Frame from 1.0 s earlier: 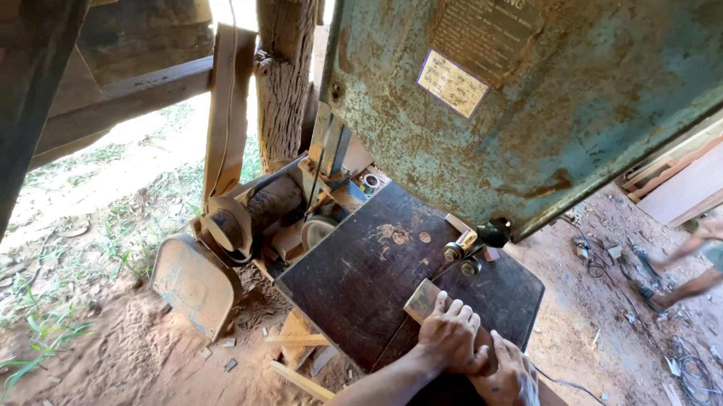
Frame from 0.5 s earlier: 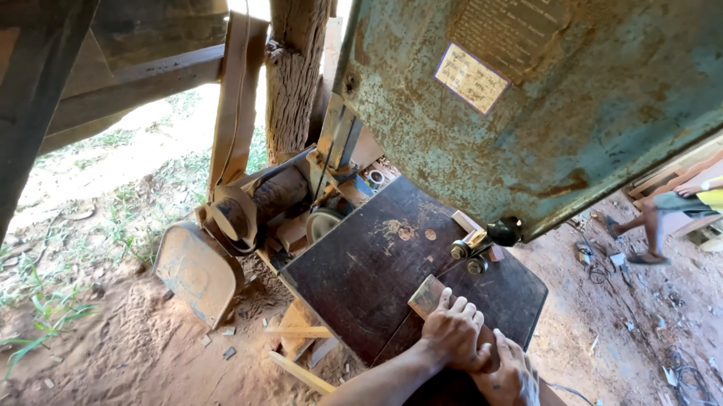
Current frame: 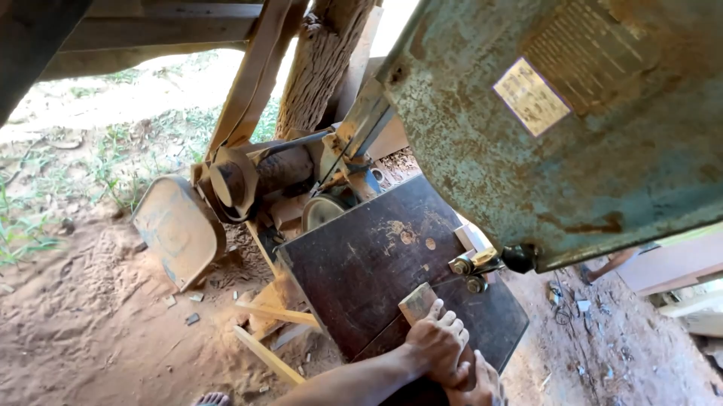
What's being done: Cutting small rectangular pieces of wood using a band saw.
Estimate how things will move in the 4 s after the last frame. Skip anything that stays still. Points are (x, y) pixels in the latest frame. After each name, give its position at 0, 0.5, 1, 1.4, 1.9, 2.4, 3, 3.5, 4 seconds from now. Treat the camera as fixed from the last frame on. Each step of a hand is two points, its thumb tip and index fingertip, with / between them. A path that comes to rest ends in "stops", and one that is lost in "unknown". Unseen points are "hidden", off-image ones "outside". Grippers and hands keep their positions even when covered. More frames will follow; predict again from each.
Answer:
left hand: (465, 364)/(458, 335) (465, 360)/(459, 333) (466, 357)/(460, 330) (466, 355)/(461, 328) (468, 353)/(463, 324) (469, 352)/(462, 327) (471, 349)/(463, 322) stops
right hand: (447, 374)/(473, 356) (445, 381)/(477, 358) (445, 374)/(479, 356) (446, 373)/(479, 354) (446, 371)/(479, 352) (447, 371)/(481, 351) (454, 368)/(482, 347) stops

